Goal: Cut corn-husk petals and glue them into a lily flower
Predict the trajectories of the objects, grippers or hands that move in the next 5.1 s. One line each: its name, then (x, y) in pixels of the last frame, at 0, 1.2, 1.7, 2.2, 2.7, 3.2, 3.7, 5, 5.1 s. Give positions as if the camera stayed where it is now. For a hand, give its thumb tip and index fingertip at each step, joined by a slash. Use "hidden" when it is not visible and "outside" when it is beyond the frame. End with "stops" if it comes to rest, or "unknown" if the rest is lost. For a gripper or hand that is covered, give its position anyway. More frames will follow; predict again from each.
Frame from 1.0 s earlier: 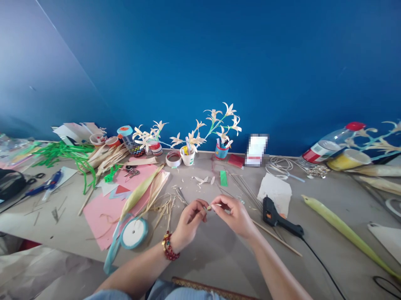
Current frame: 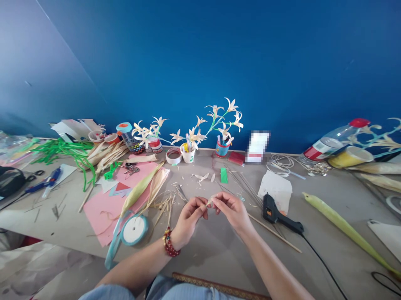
black hot glue gun: (275, 213) (277, 214) (308, 207) (243, 225) (228, 224) stops
right hand: (214, 197)/(213, 204) (283, 221)/(279, 213) (325, 211)/(292, 205) (237, 234)/(238, 231) (225, 230)/(226, 229) (224, 228)/(227, 232) (224, 228)/(229, 235) stops

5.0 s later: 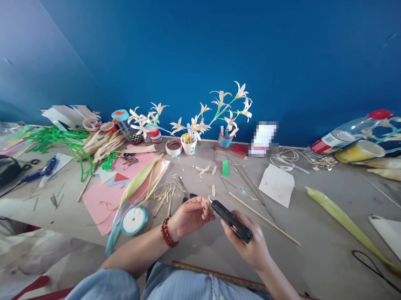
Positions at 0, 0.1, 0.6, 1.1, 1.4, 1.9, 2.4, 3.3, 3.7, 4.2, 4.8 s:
black hot glue gun: (231, 221) (230, 221) (276, 205) (289, 207) (292, 211) stops
corn-husk petal: (213, 190) (213, 190) (213, 190) (213, 190) (213, 190) (212, 190) (215, 203) (214, 205) (215, 201) (215, 198) (214, 198)
right hand: (225, 223)/(231, 228) (225, 223)/(230, 229) (271, 210)/(277, 210) (285, 206)/(288, 203) (221, 190)/(220, 187) (215, 187)/(217, 189) (216, 205)/(216, 201) (211, 200)/(215, 202) (211, 199)/(215, 199) stops

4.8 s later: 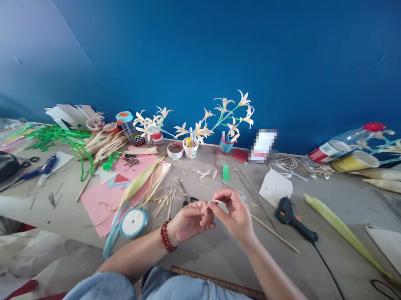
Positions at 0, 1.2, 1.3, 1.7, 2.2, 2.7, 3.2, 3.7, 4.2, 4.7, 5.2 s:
right hand: (213, 202)/(217, 201) (214, 204)/(217, 199) (215, 204)/(215, 202) (215, 210)/(213, 210) (208, 211)/(209, 210) (209, 209)/(212, 212) (212, 208)/(213, 212) (213, 207)/(213, 207) stops

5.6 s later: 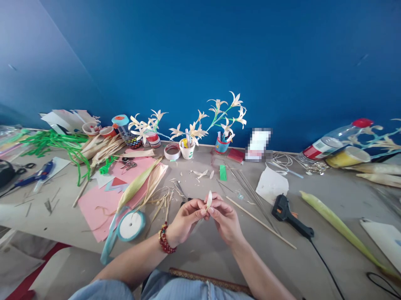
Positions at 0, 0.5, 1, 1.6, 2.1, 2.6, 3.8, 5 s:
black hot glue gun: (286, 214) (286, 214) (286, 214) (286, 214) (287, 213) (287, 212) (233, 222) (228, 223)
corn-husk petal: (209, 199) (209, 199) (210, 200) (207, 198) (203, 193) (206, 194) stops
right hand: (210, 210)/(210, 210) (211, 208)/(209, 210) (211, 208)/(208, 210) (209, 209)/(207, 209) (266, 207)/(266, 196) (289, 220)/(290, 212) (226, 226)/(224, 226) (223, 226)/(225, 231)

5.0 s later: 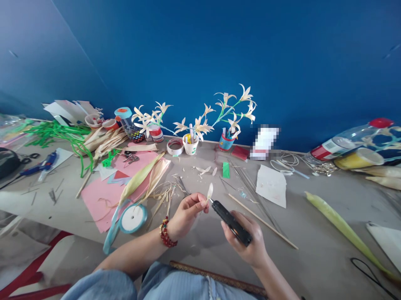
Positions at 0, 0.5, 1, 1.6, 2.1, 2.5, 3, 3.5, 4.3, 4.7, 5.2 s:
black hot glue gun: (231, 222) (231, 222) (229, 223) (256, 213) (284, 209) (287, 211) stops
thin flower stem with husk stamen: (207, 201) (207, 200) (208, 201) (202, 194) (202, 195) (202, 195) (201, 191) (207, 201) (208, 207) stops
corn-husk petal: (210, 191) (210, 191) (210, 191) (203, 185) (203, 184) (204, 184) (202, 182) (209, 190) (213, 197) (212, 194) (214, 197)
corn-husk petal: (214, 171) (214, 171) (214, 171) (214, 171) (214, 171) (214, 171) (216, 183) (212, 207) (214, 208) stops
left hand: (206, 202)/(205, 207) (206, 202)/(205, 206) (206, 202)/(205, 206) (201, 196)/(199, 202) (201, 195)/(198, 202) (201, 196)/(199, 201) (200, 194)/(199, 200) (206, 202)/(205, 206) (208, 208)/(206, 210) stops
right hand: (225, 224)/(228, 228) (225, 224)/(229, 230) (225, 224)/(230, 231) (257, 220)/(256, 213) (285, 212)/(288, 204) (219, 170)/(221, 170) (222, 182)/(218, 183) (217, 215)/(207, 214) (221, 206)/(220, 208) (222, 212)/(218, 215) (220, 210)/(218, 213)

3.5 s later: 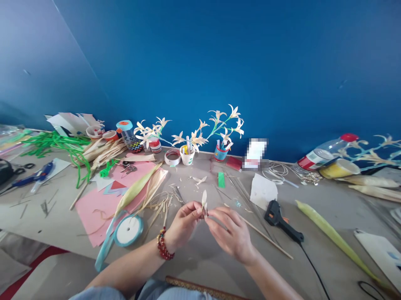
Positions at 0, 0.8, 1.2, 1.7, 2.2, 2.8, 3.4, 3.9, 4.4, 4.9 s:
thin flower stem with husk stamen: (203, 209) (204, 216) (204, 213) (206, 215) (206, 214) (206, 215) (207, 215) (206, 217) (206, 218) (206, 221)
corn-husk petal: (204, 198) (209, 205) (208, 203) (210, 205) (209, 204) (210, 204) (210, 204) (210, 205) (211, 206) (212, 209)
corn-husk petal: (208, 216) (210, 216) (211, 217) (211, 217) (211, 212) (212, 212) (212, 212) (212, 212) (214, 214) (217, 218)
left hand: (202, 210)/(202, 215) (204, 216)/(202, 219) (204, 215)/(204, 219) (205, 217)/(203, 221) (205, 215)/(204, 220) (206, 215)/(205, 221) (207, 216)/(206, 221) (206, 218)/(205, 222) (206, 218)/(204, 222) (207, 221)/(205, 226)
right hand: (213, 224)/(203, 223) (216, 214)/(216, 217) (218, 220)/(214, 223) (215, 218)/(214, 221) (214, 213)/(215, 215) (213, 211)/(215, 214) (213, 213)/(214, 214) (212, 213)/(214, 213) (212, 214)/(215, 216) (211, 217)/(213, 221)

